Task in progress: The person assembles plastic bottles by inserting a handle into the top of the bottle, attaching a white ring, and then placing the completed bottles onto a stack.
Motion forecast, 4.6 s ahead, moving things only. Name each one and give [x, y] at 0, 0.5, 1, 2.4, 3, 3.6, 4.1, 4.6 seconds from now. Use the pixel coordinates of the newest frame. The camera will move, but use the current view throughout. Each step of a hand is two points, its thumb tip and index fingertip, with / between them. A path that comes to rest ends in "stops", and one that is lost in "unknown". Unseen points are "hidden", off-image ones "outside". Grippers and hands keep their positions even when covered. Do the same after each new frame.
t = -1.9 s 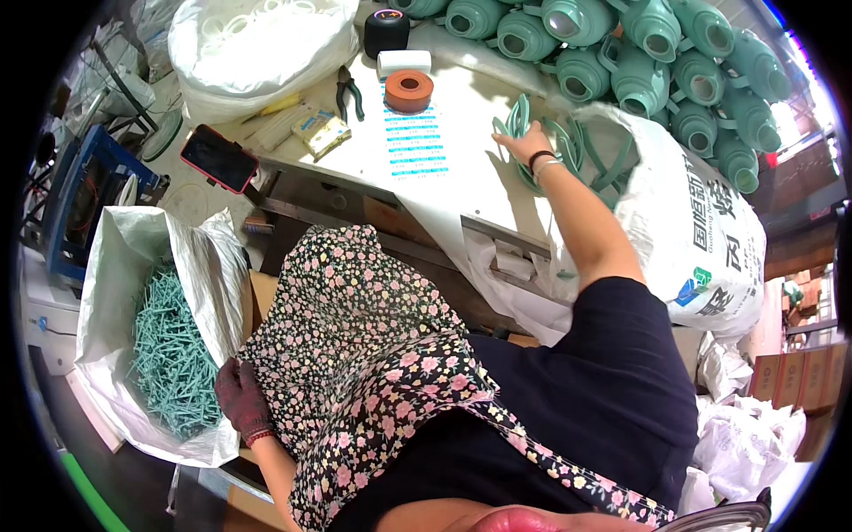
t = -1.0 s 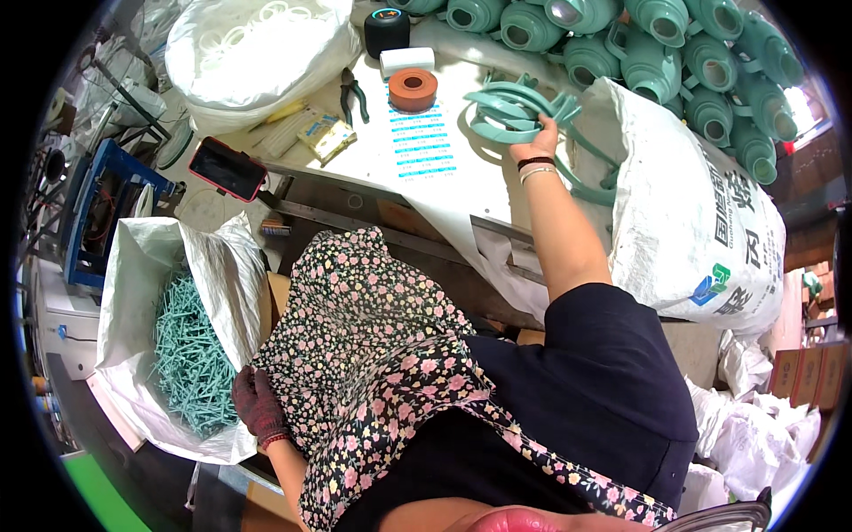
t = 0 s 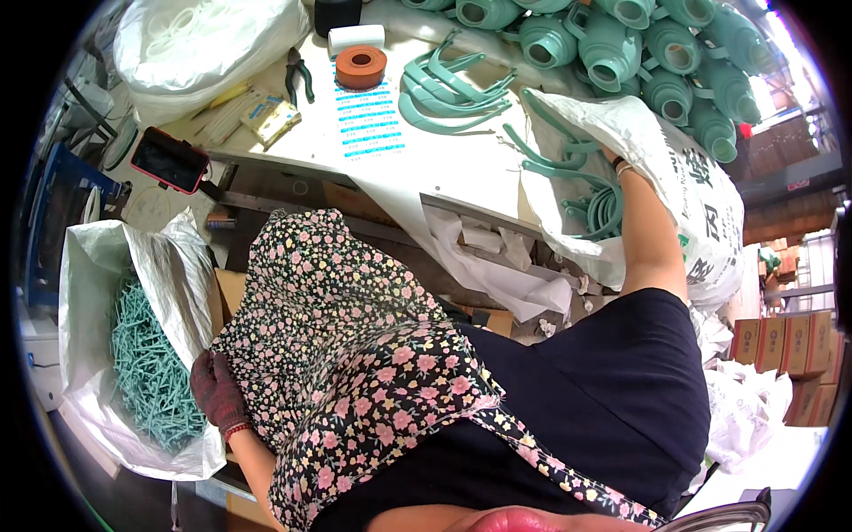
green plastic handle: hidden hidden hidden [579, 153] [512, 83] [458, 47] hidden hidden
green plastic handle: hidden hidden hidden hidden [574, 161] [574, 161] [573, 135] [452, 28]
right hand: [597, 128]/[605, 125] [567, 105]/[567, 101] [426, 35]/[437, 15] [591, 159]/[602, 150] [529, 76]/[526, 72] [502, 40]/[505, 35] [585, 144]/[589, 137] outside

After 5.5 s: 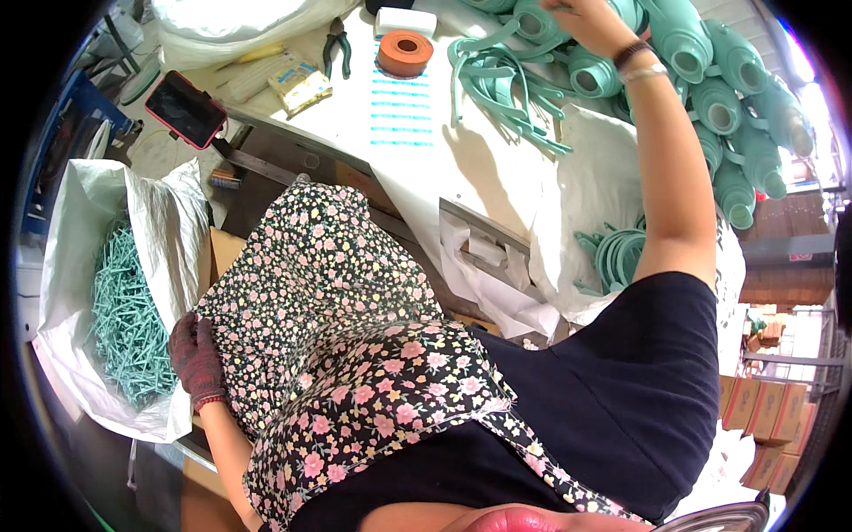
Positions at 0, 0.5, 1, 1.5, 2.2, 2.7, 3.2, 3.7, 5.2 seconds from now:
bunch of green plastic handles: [506, 93] [506, 93] [503, 76] [520, 56] [490, 59] [538, 76] stops
green plastic handle: [513, 29] [464, 26] hidden hidden hidden hidden hidden hidden hidden
green plastic jug: hidden hidden hidden hidden outside outside outside [162, 310] [167, 284]
left hand: [202, 323]/[191, 318] [205, 337]/[193, 332] [208, 332]/[197, 327] [209, 338]/[198, 332] [215, 386]/[204, 381] [253, 487]/[254, 486] [246, 522]/[235, 526] [182, 454]/[105, 380] [280, 328]/[243, 305]
right hand: [554, 14]/[543, 4] [497, 50]/[499, 52] [460, 96]/[488, 76] [515, 70]/[521, 62] [489, 94]/[499, 81] [566, 61]/[571, 56] [334, 166]/[343, 157] [252, 370]/[240, 344] [231, 225]/[245, 190]

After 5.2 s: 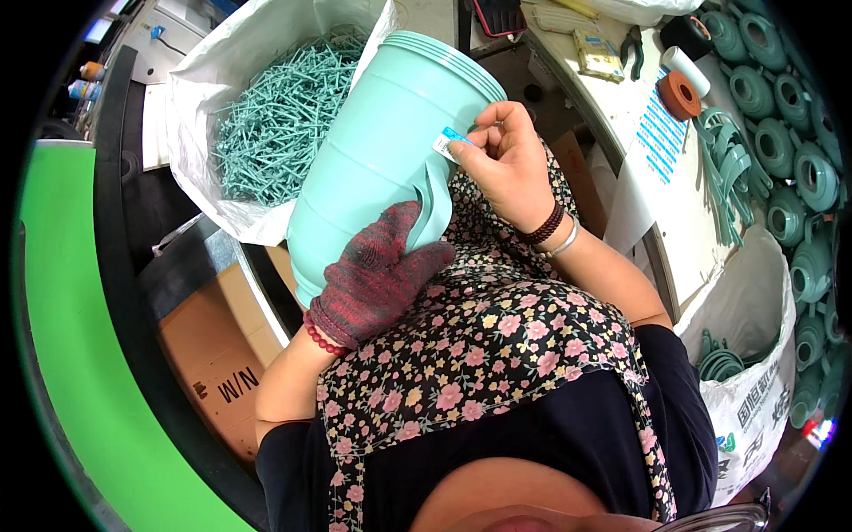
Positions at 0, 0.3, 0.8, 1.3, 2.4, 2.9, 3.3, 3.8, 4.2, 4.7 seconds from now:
green plastic jug: [386, 166] [380, 168] [336, 181] [287, 128] [301, 323] [315, 312] outside hidden [427, 282] [487, 276]
blue and white barcode sticker: [451, 144] [432, 152] [410, 163] [384, 178] hidden hidden hidden hidden hidden hidden
left hand: [447, 256]/[422, 216] [421, 266]/[407, 228] [241, 276]/[203, 253] [185, 208]/[216, 208] [282, 271]/[282, 231] [267, 284]/[261, 243] [131, 109]/[112, 99] [96, 240]/[76, 208] [367, 333]/[338, 281] [473, 313]/[506, 215]
right hand: [451, 146]/[476, 124] [465, 174]/[498, 151] [480, 132]/[456, 121] [504, 65]/[494, 54] [406, 298]/[416, 258] [424, 313]/[412, 274] outside outside outside [554, 311]/[555, 278]

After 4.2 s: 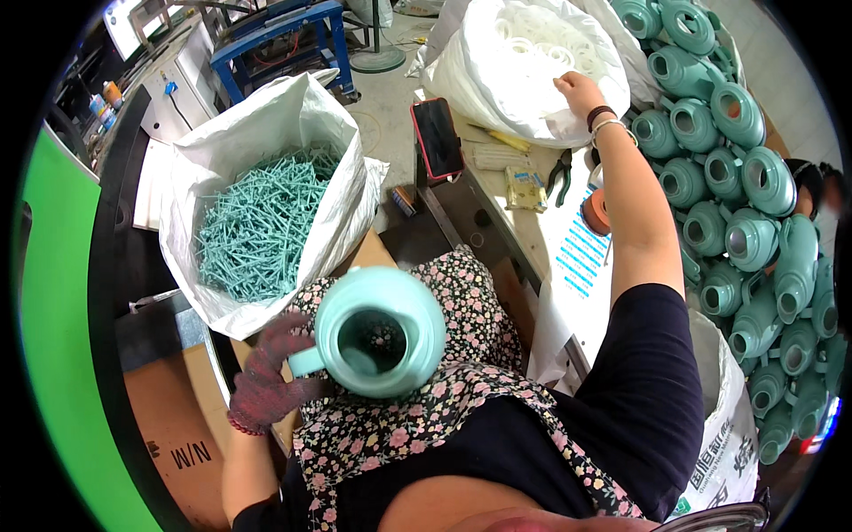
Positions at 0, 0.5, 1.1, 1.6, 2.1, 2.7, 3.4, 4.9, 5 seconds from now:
green plastic jug: [379, 332] [419, 320] [426, 343] [434, 337] [400, 298] [441, 295] [379, 288] [454, 272] [447, 281]
white plastic ring: hidden [435, 315] [425, 337] hidden hidden hidden hidden hidden hidden
green plastic handle: hidden hidden hidden hidden [654, 223] [673, 196] [404, 127] [365, 336] [362, 326]
left hand: [327, 390]/[313, 342] [410, 368]/[432, 294] [410, 382]/[410, 345] [422, 388]/[444, 344] [345, 322]/[330, 298] [396, 234]/[417, 152] [332, 198]/[338, 189] [319, 260]/[339, 247] [311, 271]/[336, 262]
right hand: [555, 78]/[558, 82] [464, 361]/[465, 339] [466, 368]/[451, 351] [462, 370]/[469, 361] [650, 225]/[666, 219] [707, 203]/[698, 216] [429, 197]/[424, 203] [569, 331]/[584, 184] [543, 297]/[573, 177]

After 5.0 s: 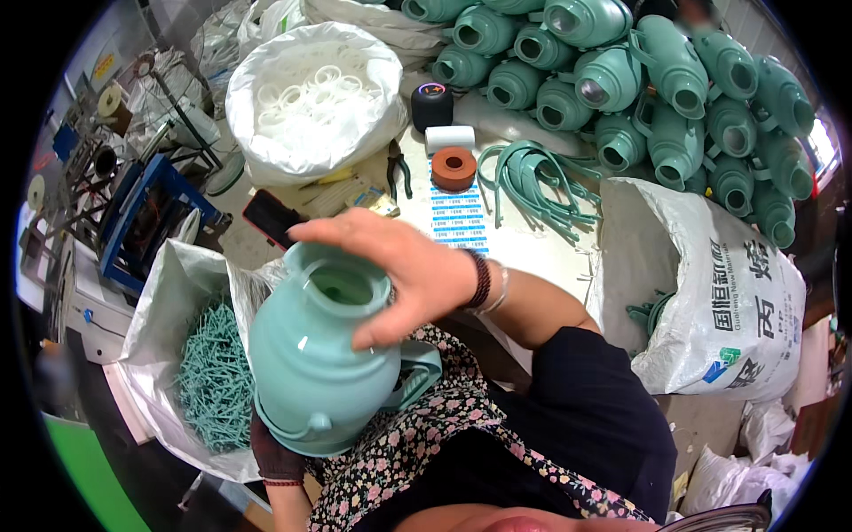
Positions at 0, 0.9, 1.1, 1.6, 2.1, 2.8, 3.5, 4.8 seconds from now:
green plastic jug: [325, 356] [645, 4] [647, 7] hidden hidden hidden hidden hidden
left hand: [256, 405]/[268, 385] [208, 420]/[219, 406] [212, 425]/[223, 411] [247, 453]/[252, 445] [302, 492]/[309, 488] outside [307, 518]/[302, 521] outside
right hand: [359, 342]/[304, 235] [656, 16]/[651, 34] [655, 26]/[664, 47] [334, 386]/[299, 365] [290, 530]/outside [366, 314]/[350, 294] [376, 293]/[368, 278] [424, 247]/[427, 243]

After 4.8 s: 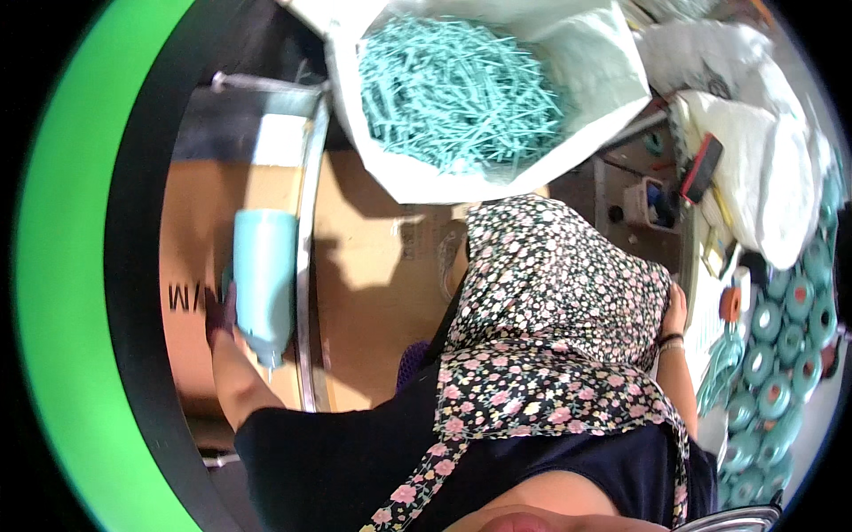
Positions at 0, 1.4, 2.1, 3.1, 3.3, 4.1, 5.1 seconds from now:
green plastic jug: [264, 282] [721, 259] [685, 248] [650, 237] [722, 351] hidden [763, 384]
blue and white barcode sticker: hidden [696, 316] [675, 245] hidden hidden hidden hidden
green plastic sprue stick: hidden hidden hidden [674, 152] [746, 302] hidden hidden
white plastic ring: hidden hidden hidden hidden hidden [752, 182] [727, 359]
left hand: [234, 284]/[206, 286] [655, 312]/[642, 281] [619, 327]/[623, 287] [652, 120]/[562, 81] [642, 201]/[588, 147] unknown
right hand: [675, 287]/[670, 282] [699, 323]/[701, 320] [670, 241]/[685, 244] [730, 326]/[771, 273] [708, 371]/[732, 327] [752, 176]/[752, 174] [728, 391]/[732, 380]

